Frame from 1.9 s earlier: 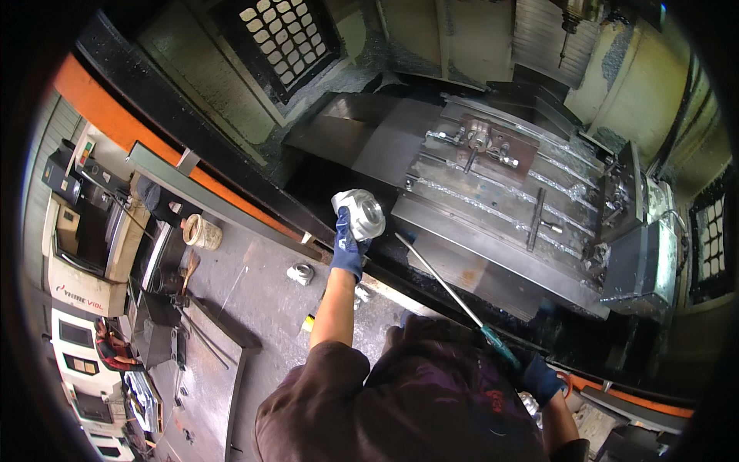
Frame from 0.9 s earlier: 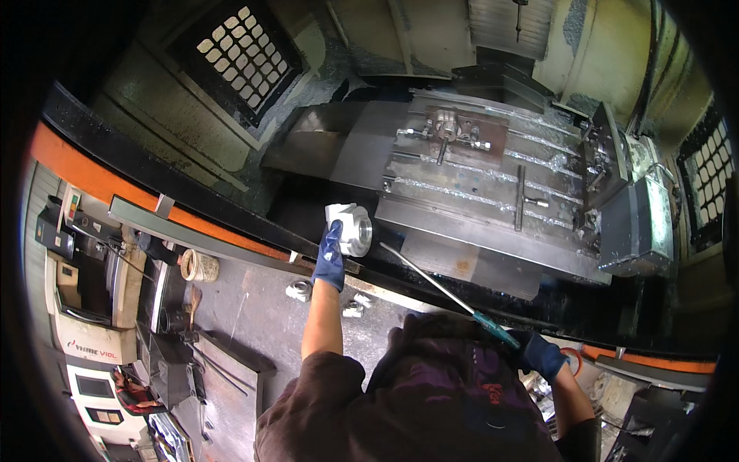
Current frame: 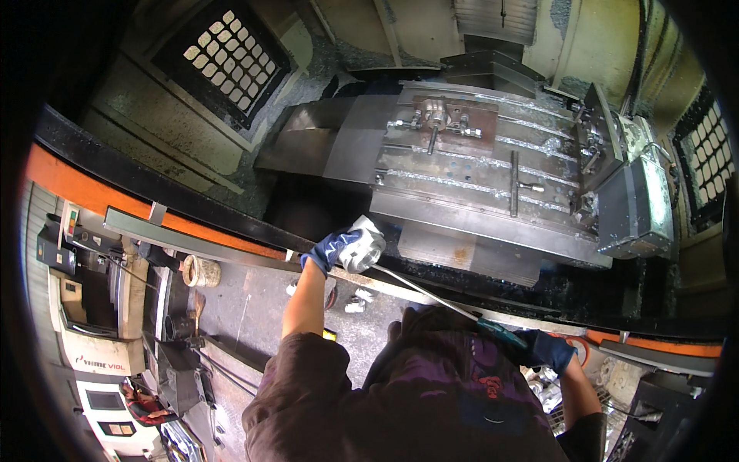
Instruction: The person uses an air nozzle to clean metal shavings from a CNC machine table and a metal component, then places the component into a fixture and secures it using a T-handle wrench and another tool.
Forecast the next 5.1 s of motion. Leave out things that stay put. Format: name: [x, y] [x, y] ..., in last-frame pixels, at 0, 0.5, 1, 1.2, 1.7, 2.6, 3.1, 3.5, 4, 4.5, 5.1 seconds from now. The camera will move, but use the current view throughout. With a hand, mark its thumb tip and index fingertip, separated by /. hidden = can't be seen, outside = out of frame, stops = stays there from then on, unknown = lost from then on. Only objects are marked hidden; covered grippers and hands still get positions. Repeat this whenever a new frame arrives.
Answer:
silver machined metal component: [363, 245] [362, 251] [353, 248] [350, 248] [366, 241] [348, 236] [329, 236] [330, 237] [327, 244] [324, 249] [347, 244]
teal air gun with long metal nozzle: [488, 327] [485, 322] [485, 325] [487, 326] [489, 326] [486, 332] [588, 298] [566, 299] [552, 279] [572, 262] [566, 275]
left hand: [363, 241]/[369, 233] [345, 244]/[360, 242] [349, 241]/[353, 235] [346, 239]/[351, 236] [346, 230]/[363, 226] [334, 234]/[348, 228] [344, 237]/[341, 223] [353, 236]/[341, 219] [347, 238]/[335, 219] [328, 243]/[332, 229] [347, 230]/[371, 206]
right hand: [514, 361]/[506, 344] [507, 352]/[501, 337] [511, 356]/[506, 341] [516, 359]/[511, 344] [511, 362]/[505, 340] [512, 365]/[501, 353] [551, 326]/[553, 322] [540, 324]/[545, 319] [527, 306]/[534, 298] [542, 287]/[551, 274] [541, 302]/[546, 286]

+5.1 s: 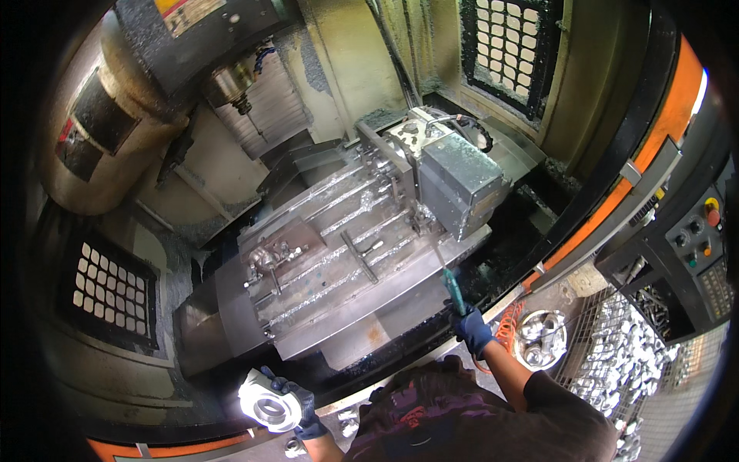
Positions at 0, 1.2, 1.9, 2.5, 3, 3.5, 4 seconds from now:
silver machined metal component: [268, 403] [258, 379] [261, 380] [264, 377] [263, 379] [268, 395] [273, 405]
teal air gun with long metal nozzle: [450, 282] [427, 272] [423, 268] [437, 248] [440, 212] [442, 233] [395, 221]
left hand: [261, 394]/[262, 368] [247, 376]/[249, 352] [246, 377]/[249, 354] [250, 371]/[253, 349] [253, 372]/[256, 354] [261, 382]/[267, 368] [273, 396]/[282, 384]
right hand: [450, 318]/[444, 304] [429, 309]/[427, 295] [426, 305]/[424, 291] [438, 288]/[433, 275] [447, 243]/[449, 247] [439, 273]/[439, 269] [394, 251]/[397, 253]

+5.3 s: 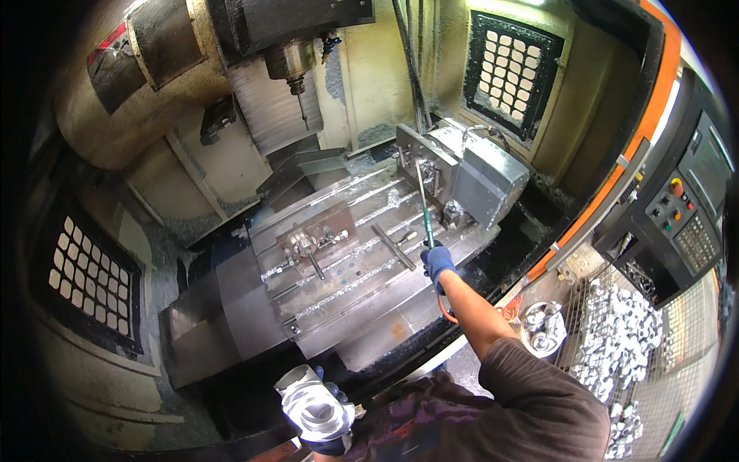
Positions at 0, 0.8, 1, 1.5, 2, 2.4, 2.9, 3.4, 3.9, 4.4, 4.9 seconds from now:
silver machined metal component: [314, 405] [315, 394] [318, 395] [331, 416] [426, 393] [446, 397] outside outside outside outside [441, 442]
teal air gun with long metal nozzle: [427, 222] [453, 281] [445, 248] [433, 302] [436, 300] [410, 290] [401, 284] [382, 312] [389, 319] [384, 302] [410, 301]
left hand: [317, 389]/[323, 377] [324, 383]/[333, 374] [324, 384]/[333, 375] [324, 396]/[326, 383] [426, 367]/[410, 361] [454, 365]/[431, 362] [418, 454]/[398, 460] outside outside [438, 444]/[416, 445] [450, 415]/[425, 410]
right hand: [421, 252]/[422, 242] [445, 311]/[445, 300] [439, 284]/[438, 271] [447, 327]/[440, 318] [455, 318]/[443, 308] [432, 311]/[421, 302] [416, 319]/[408, 308] [404, 340]/[392, 329] [410, 348]/[399, 339] [405, 332]/[393, 321] [428, 331]/[415, 322]

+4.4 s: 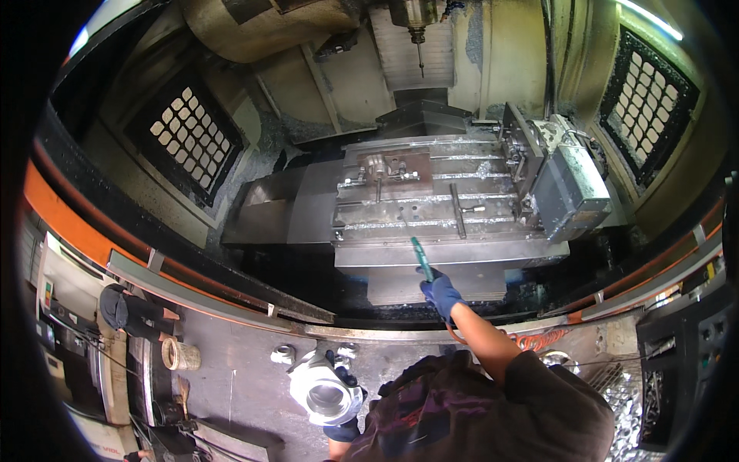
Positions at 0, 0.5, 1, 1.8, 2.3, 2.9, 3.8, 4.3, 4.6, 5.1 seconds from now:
silver machined metal component: [323, 392] [346, 373] [337, 377] [327, 381] [305, 402] [298, 406] [300, 403] [276, 422] [269, 427] [277, 416]
teal air gun with long metal nozzle: [419, 251] [441, 263] [439, 267] [406, 258] [409, 264] [417, 264] [410, 273] [421, 272] [399, 276] [426, 290]
left hand: [348, 377]/[329, 361] [374, 360]/[359, 338] [358, 359]/[339, 341] [352, 365]/[334, 348] [338, 390]/[319, 373] [329, 394]/[308, 378] [330, 391]/[308, 375] [307, 409]/[284, 393] [295, 415]/[273, 400] [297, 410]/[280, 395]
right hand: [421, 287]/[417, 271] [438, 297]/[434, 283] [440, 302]/[433, 291] [411, 289]/[407, 274] [408, 294]/[405, 279] [404, 293]/[400, 281] [404, 304]/[401, 293] [405, 307]/[405, 291] [394, 308]/[393, 294] [415, 324]/[414, 311]

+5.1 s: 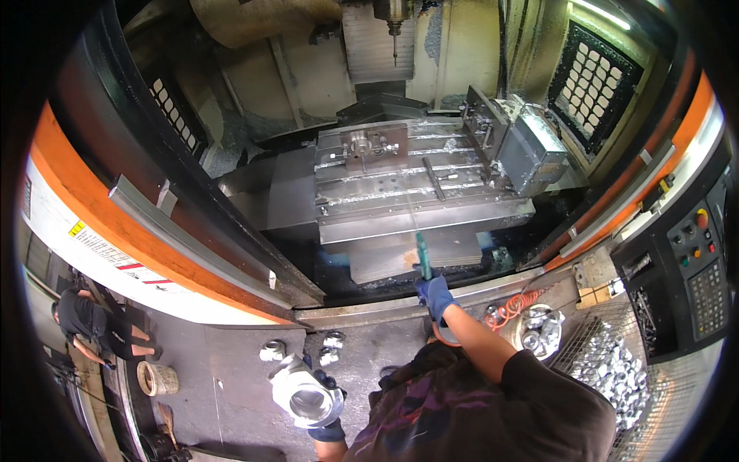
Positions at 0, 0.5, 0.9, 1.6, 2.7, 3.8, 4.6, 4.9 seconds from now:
silver machined metal component: [305, 393] [325, 373] [384, 345] [458, 266] [366, 203] [368, 210] [443, 170] [455, 155]
teal air gun with long metal nozzle: [421, 247] [473, 244] [505, 228] [516, 202] [539, 301] [506, 303] [654, 143] [655, 145]
left hand: [325, 380]/[305, 366] [343, 355]/[310, 346] [409, 329]/[377, 314] [445, 266]/[446, 251] [350, 199]/[359, 195] [353, 191]/[362, 190] [419, 164]/[442, 158] [436, 150]/[455, 148]
right hand: [415, 281]/[412, 270] [459, 275]/[459, 264] [492, 257]/[492, 244] [505, 232]/[506, 232] [551, 325]/[540, 317] [524, 325]/[518, 320] [646, 157]/[663, 149] [579, 171]/[586, 156]

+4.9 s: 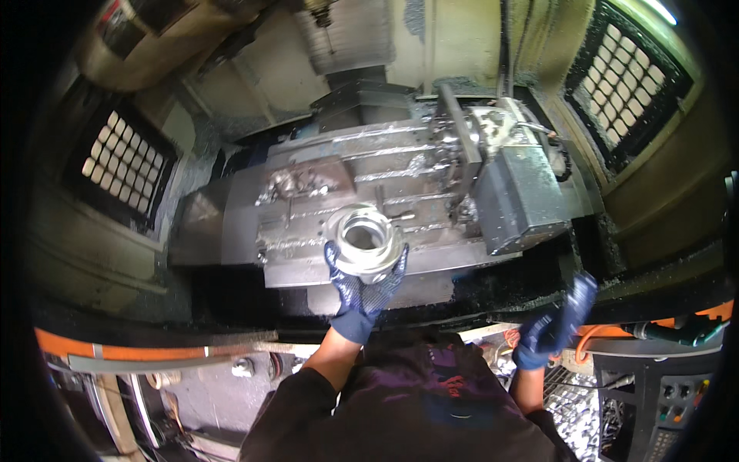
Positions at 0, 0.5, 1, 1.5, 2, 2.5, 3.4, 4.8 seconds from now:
silver machined metal component: [364, 240] [349, 151] [416, 141] [430, 148] [433, 144] [429, 145] [428, 147] [444, 150]
left hand: [330, 240]/[369, 224] [369, 171]/[340, 139] [422, 151]/[407, 128] [436, 154]/[421, 129] [431, 147]/[415, 122] [432, 143]/[417, 124] [435, 150]/[417, 126] [411, 128]/[420, 128]
right hand: [559, 300]/[582, 281] [559, 190]/[570, 170] [582, 185]/[590, 168] [565, 158]/[570, 144] [452, 103]/[453, 91] [450, 118]/[443, 92] [451, 117]/[441, 90] [437, 110]/[433, 108]

